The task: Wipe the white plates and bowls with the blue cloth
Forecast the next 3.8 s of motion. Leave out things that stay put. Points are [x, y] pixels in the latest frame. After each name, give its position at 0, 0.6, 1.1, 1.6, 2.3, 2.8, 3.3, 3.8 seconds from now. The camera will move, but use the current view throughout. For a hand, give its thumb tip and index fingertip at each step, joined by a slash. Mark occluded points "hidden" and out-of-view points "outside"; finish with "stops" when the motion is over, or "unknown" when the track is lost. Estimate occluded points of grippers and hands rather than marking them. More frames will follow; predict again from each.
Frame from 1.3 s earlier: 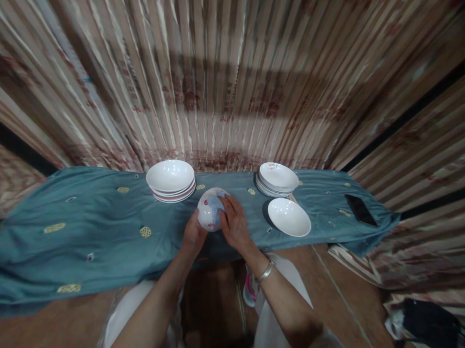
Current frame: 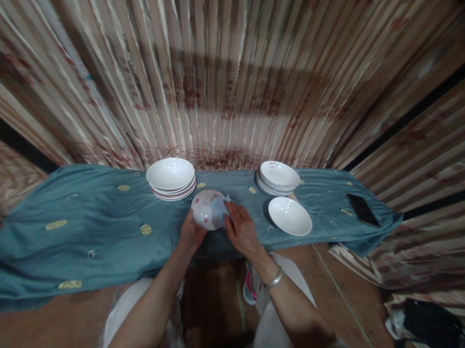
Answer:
blue cloth: [219, 209] [219, 207] [218, 214] [207, 212] [223, 192] [231, 202] [225, 209] [215, 215]
left hand: [194, 209]/[201, 201] [197, 207]/[205, 199] [197, 208]/[206, 200] [201, 208]/[208, 203] [206, 205]/[213, 201] [198, 207]/[205, 199] stops
right hand: [225, 217]/[221, 202] [222, 216]/[219, 201] [222, 219]/[217, 209] [211, 222]/[205, 206] [228, 191]/[221, 186] [234, 197]/[226, 197] [226, 215]/[229, 202] [217, 228]/[220, 209]

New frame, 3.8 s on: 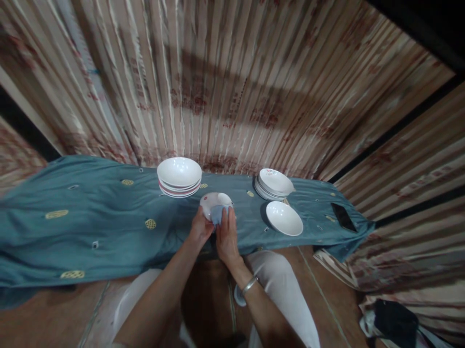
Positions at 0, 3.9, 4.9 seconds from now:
blue cloth: [218, 214] [217, 214] [216, 194]
right hand: [219, 225]/[223, 208] [218, 228]/[211, 214] [218, 195]/[216, 199]

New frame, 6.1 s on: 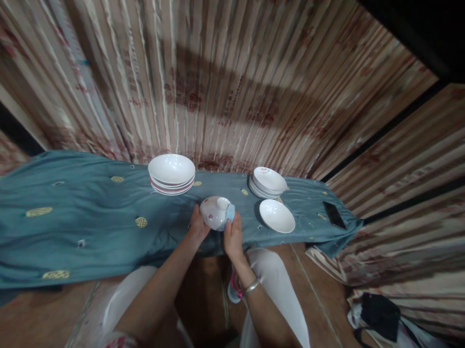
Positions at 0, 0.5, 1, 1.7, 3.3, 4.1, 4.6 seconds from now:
blue cloth: [230, 213] [220, 221] [211, 221] [208, 210] [231, 200] [215, 212] [218, 213]
white bowl with red rim and red flowers: [217, 213] [217, 212] [217, 212] [210, 201] [214, 200] [211, 195] [213, 193]
left hand: [198, 206]/[208, 198] [198, 206]/[209, 199] [198, 206]/[208, 200] [192, 198]/[203, 194] [199, 190]/[205, 189] [205, 185]/[208, 191] [220, 199]/[220, 205]
right hand: [229, 221]/[233, 211] [222, 234]/[226, 217] [217, 233]/[215, 216] [217, 220]/[211, 204] [231, 191]/[227, 196] [214, 200]/[211, 202] [210, 207]/[209, 206]

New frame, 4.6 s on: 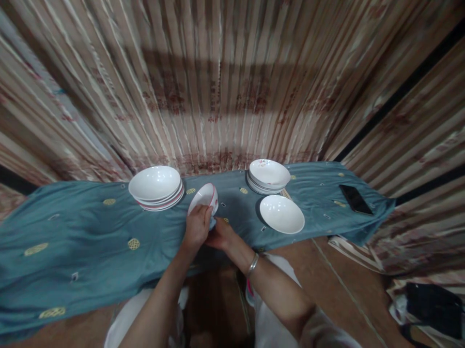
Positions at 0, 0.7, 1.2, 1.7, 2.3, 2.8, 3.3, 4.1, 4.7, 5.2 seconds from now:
blue cloth: [212, 222] [219, 221] [230, 203] [230, 201] [218, 197] [196, 206] [199, 222] [238, 198] [241, 209] [289, 202]
white bowl with red rim and red flowers: [203, 202] [205, 204] [211, 206] [215, 206] [215, 207] [217, 206] [216, 207] [216, 207] [216, 206] [261, 200]
left hand: [210, 208]/[213, 213] [214, 214]/[216, 217] [223, 221]/[222, 223] [206, 215]/[195, 199] [202, 218]/[200, 205] [198, 217]/[202, 208] [195, 215]/[203, 208] [201, 216]/[199, 208] [201, 214]/[198, 206] [249, 216]/[242, 200]
right hand: [203, 217]/[201, 217] [214, 208]/[216, 214] [228, 202]/[230, 208] [231, 201]/[230, 197] [225, 193]/[219, 196] [198, 206]/[193, 208] [208, 228]/[196, 232] [242, 201]/[235, 193] [240, 200]/[236, 205] [287, 190]/[283, 185]

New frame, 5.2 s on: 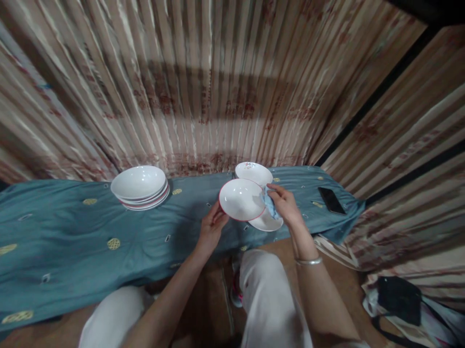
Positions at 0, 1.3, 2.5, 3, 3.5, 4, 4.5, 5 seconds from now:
blue cloth: [269, 202] [282, 216] [166, 207] [162, 210] [164, 209] [203, 236] [222, 228] [208, 213]
white bowl with red rim and red flowers: [243, 200] [263, 211] [259, 213] stops
white bowl: [138, 183] [138, 183] [137, 184] [139, 185] [139, 177] [184, 201] [192, 217] [193, 219]
left hand: [230, 214]/[225, 200] [254, 226]/[245, 206] [138, 198]/[112, 193] unknown
right hand: [267, 191]/[264, 186] [286, 207]/[281, 204] [160, 197]/[167, 178] [157, 201]/[160, 183] [164, 197]/[166, 179] [201, 222]/[204, 209] [214, 215]/[211, 219] [208, 205]/[204, 200]

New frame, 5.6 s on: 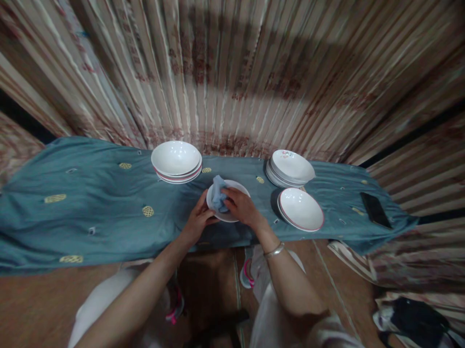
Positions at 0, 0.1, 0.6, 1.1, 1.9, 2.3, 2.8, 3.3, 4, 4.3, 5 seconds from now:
blue cloth: [219, 193] [217, 194] [229, 207] [225, 184] [210, 206] [225, 214] [226, 193] [212, 196] [225, 204] [223, 198] [220, 185]
left hand: [217, 211]/[211, 189] [216, 210]/[211, 188] [216, 210]/[210, 188] [216, 211]/[214, 189] [217, 212]/[217, 201] [216, 210]/[215, 190] stops
right hand: [224, 201]/[217, 192] [221, 203]/[212, 195] [234, 211]/[230, 214] [231, 192]/[224, 186] [214, 207]/[210, 211] [226, 212]/[230, 221] [231, 200]/[227, 200] [220, 203]/[209, 200] [229, 205]/[230, 208] [229, 202]/[227, 203] [222, 195]/[214, 188]

